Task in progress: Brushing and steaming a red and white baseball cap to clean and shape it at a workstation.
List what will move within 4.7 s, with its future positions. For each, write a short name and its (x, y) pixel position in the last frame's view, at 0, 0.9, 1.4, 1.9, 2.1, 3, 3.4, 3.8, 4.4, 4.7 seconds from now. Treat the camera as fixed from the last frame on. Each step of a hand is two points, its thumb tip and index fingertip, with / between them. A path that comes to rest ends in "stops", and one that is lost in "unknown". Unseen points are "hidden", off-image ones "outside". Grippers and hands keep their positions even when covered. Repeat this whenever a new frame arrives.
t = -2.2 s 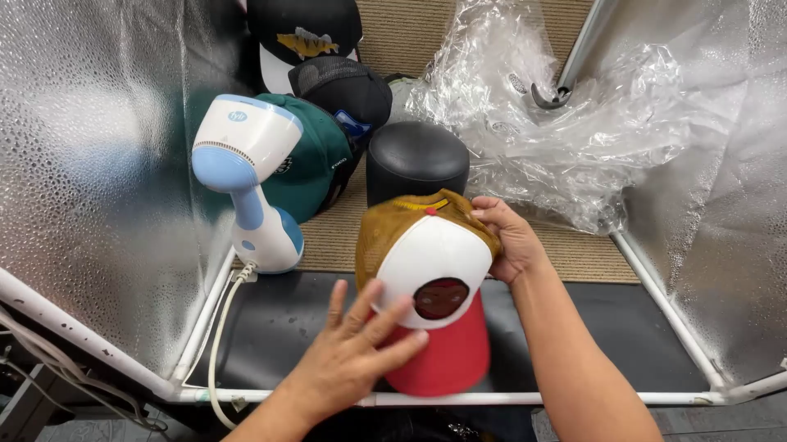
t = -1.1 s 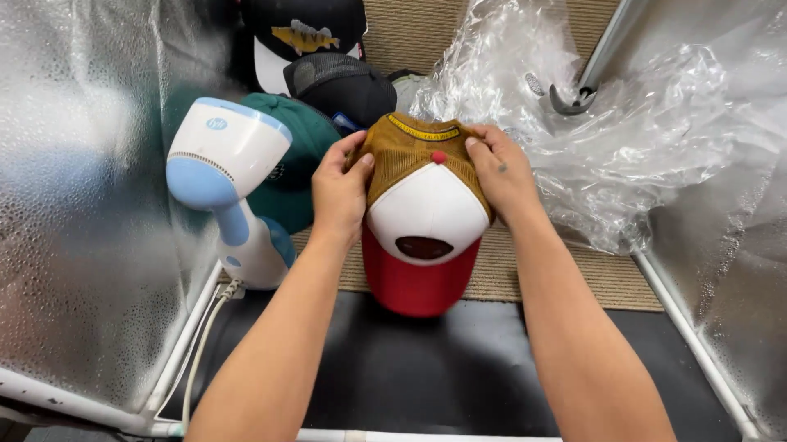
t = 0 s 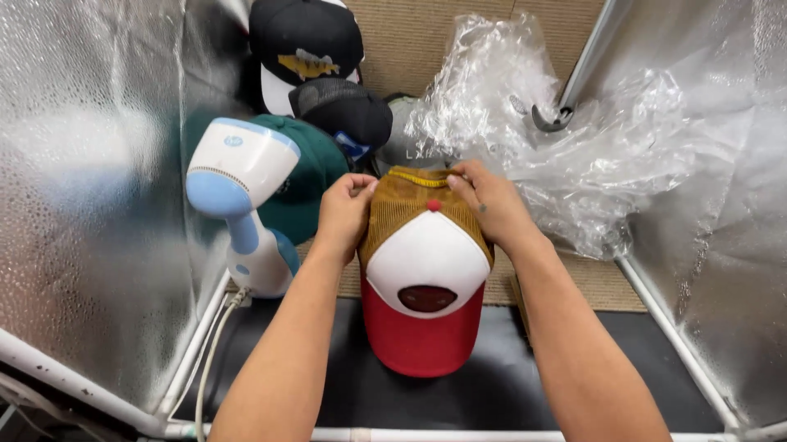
left hand: (377, 185)/(378, 181) (378, 197)/(385, 189) (377, 203)/(391, 189) stops
right hand: (450, 178)/(452, 175) (450, 187)/(451, 178) (447, 189)/(445, 189) (440, 188)/(432, 182) (441, 178)/(431, 174) (439, 179)/(438, 177) (440, 189)/(430, 174) (439, 174)/(439, 174) (418, 164)/(425, 190) (435, 163)/(435, 185)

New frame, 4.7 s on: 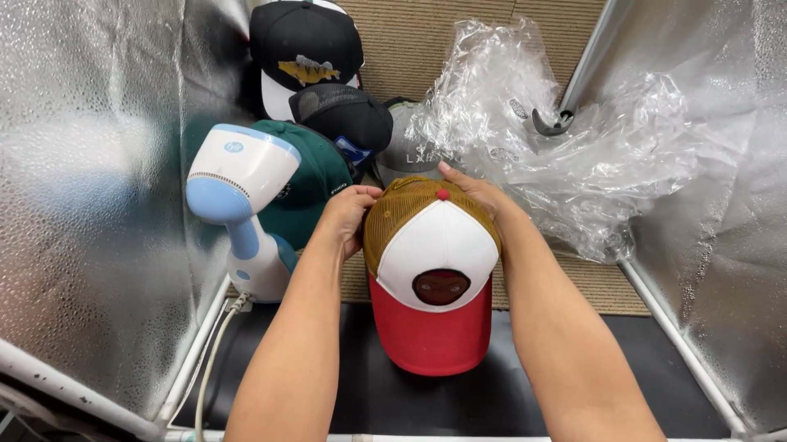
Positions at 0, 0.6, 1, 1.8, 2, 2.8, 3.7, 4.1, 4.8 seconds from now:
red, white and brown mesh baseball cap: (432, 271) (431, 272) (432, 278) (427, 281) (427, 283) (427, 291) stops
wooden bristle brush: (529, 311) (529, 311) (529, 311) (529, 311) hidden hidden (541, 247) (408, 233) hidden
left hand: (374, 204)/(380, 190) (392, 208)/(387, 208) (348, 207)/(349, 212) (404, 350)/(433, 335) (399, 360)/(427, 336) (398, 368)/(428, 338) (424, 374)/(453, 338) (430, 381)/(454, 340) (433, 377)/(453, 341)
right hand: (436, 166)/(437, 187) (437, 190)/(433, 201) (437, 203)/(434, 213) (439, 188)/(448, 198) (451, 182)/(463, 190) (410, 189)/(414, 219) (568, 249)/(600, 256) (437, 245)/(420, 216) (462, 221)/(472, 231)

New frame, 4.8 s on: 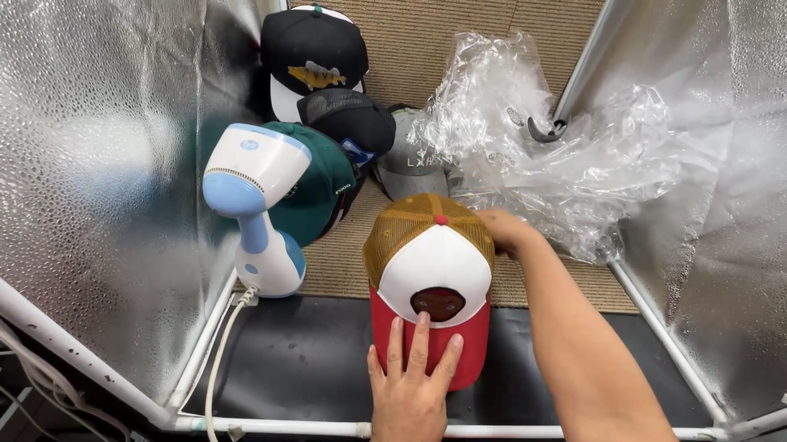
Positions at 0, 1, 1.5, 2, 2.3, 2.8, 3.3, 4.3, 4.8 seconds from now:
wooden bristle brush: hidden hidden (448, 193) (438, 218) (499, 287) (510, 271) (515, 256) (441, 245) (509, 246)
right hand: (465, 223)/(474, 233) (448, 195)/(440, 200) (453, 183)/(438, 177) (448, 224)/(436, 196) (496, 269)/(485, 266) (522, 276)/(526, 245) (533, 253)/(525, 237) (445, 267)/(443, 234) (521, 230)/(508, 242)

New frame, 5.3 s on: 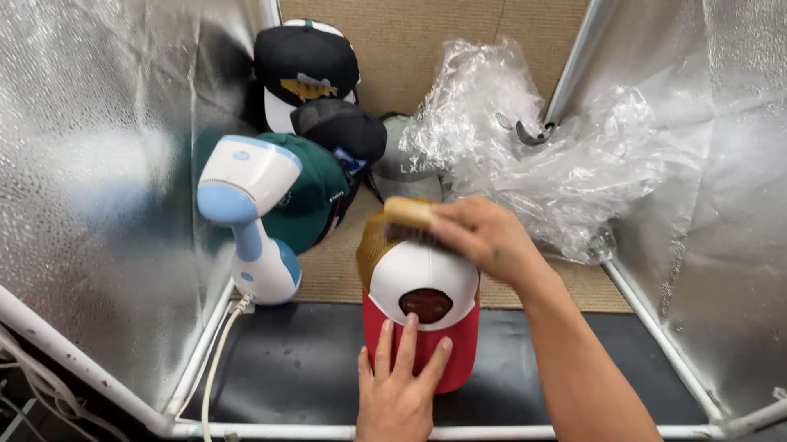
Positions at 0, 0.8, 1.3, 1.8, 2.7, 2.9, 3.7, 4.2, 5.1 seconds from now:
wooden bristle brush: (424, 223) (423, 216) (352, 228) (403, 217) (384, 182) (412, 189) (372, 236) (350, 262) (369, 230)
left hand: (428, 377)/(447, 340) (427, 236)/(417, 204) (345, 227)/(335, 214) (400, 234)/(390, 213) (386, 186)/(379, 174) (416, 197)/(408, 192) (359, 232)/(352, 235) (349, 265)/(346, 266) (369, 244)/(359, 219)
right hand: (435, 226)/(431, 209) (421, 241)/(425, 186) (424, 247)/(439, 216) (429, 248)/(447, 219) (427, 266)/(457, 230) (419, 284)/(460, 235) (415, 300)/(458, 239) stops

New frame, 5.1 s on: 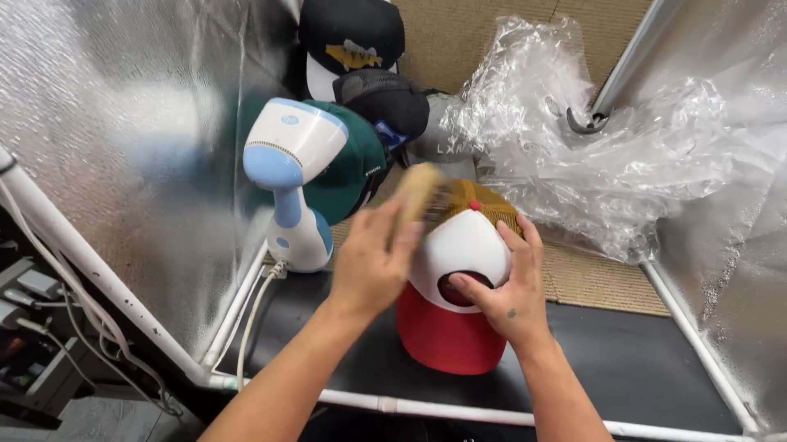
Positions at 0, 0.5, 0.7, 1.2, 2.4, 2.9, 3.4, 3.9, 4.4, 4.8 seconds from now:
wooden bristle brush: (414, 206) (466, 192) (385, 240) (390, 196) (466, 167) (454, 173) (440, 180) (474, 171) (491, 216) (423, 285)
left hand: (414, 220)/(403, 194) (463, 208)/(456, 186) (382, 222)/(373, 214) (389, 211)/(378, 210) (425, 324)/(404, 299) (422, 325)/(398, 304) (432, 326)/(419, 314) (426, 324)/(416, 310) (428, 320)/(417, 310) (401, 315)/(418, 301)
right hand: (452, 282)/(501, 225) (455, 283)/(502, 224) (452, 280)/(501, 223) (453, 284)/(500, 228) (463, 157)/(482, 176) (470, 195)/(482, 206) (441, 167)/(443, 178) (475, 159)/(483, 177) (499, 243)/(499, 214) (428, 312)/(436, 277)

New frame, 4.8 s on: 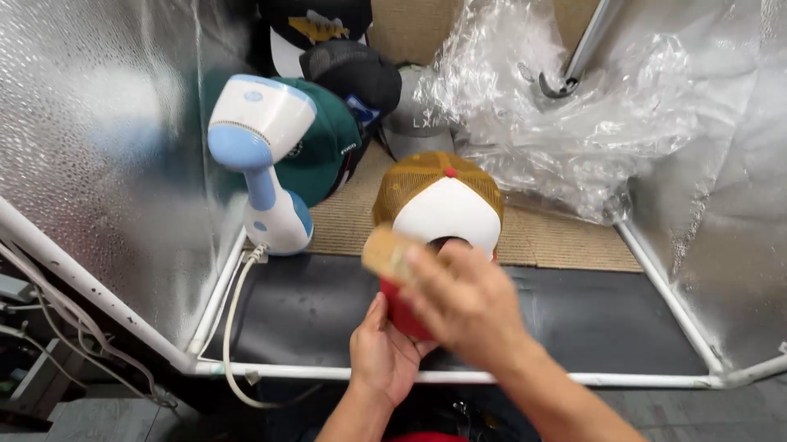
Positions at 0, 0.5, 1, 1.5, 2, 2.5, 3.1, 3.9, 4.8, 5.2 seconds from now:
wooden bristle brush: (401, 263) (447, 298) (542, 281) (454, 336) (478, 307) (526, 270) (478, 287) (469, 212) (420, 223) (442, 207)
left hand: (384, 295)/(400, 281) (344, 292)/(401, 282) (395, 297)/(398, 283) (400, 300)/(399, 291) (401, 303)/(402, 290) (397, 299)/(400, 285) (392, 299)/(399, 289) (400, 299)/(405, 293) stops
right hand: (407, 288)/(413, 253) (453, 328)/(454, 292) (541, 307)/(554, 263) (466, 368)/(449, 310) (490, 336)/(484, 288) (528, 294)/(534, 253) (492, 303)/(486, 269) (462, 243)/(488, 188) (432, 243)/(431, 202) (454, 228)/(452, 189)

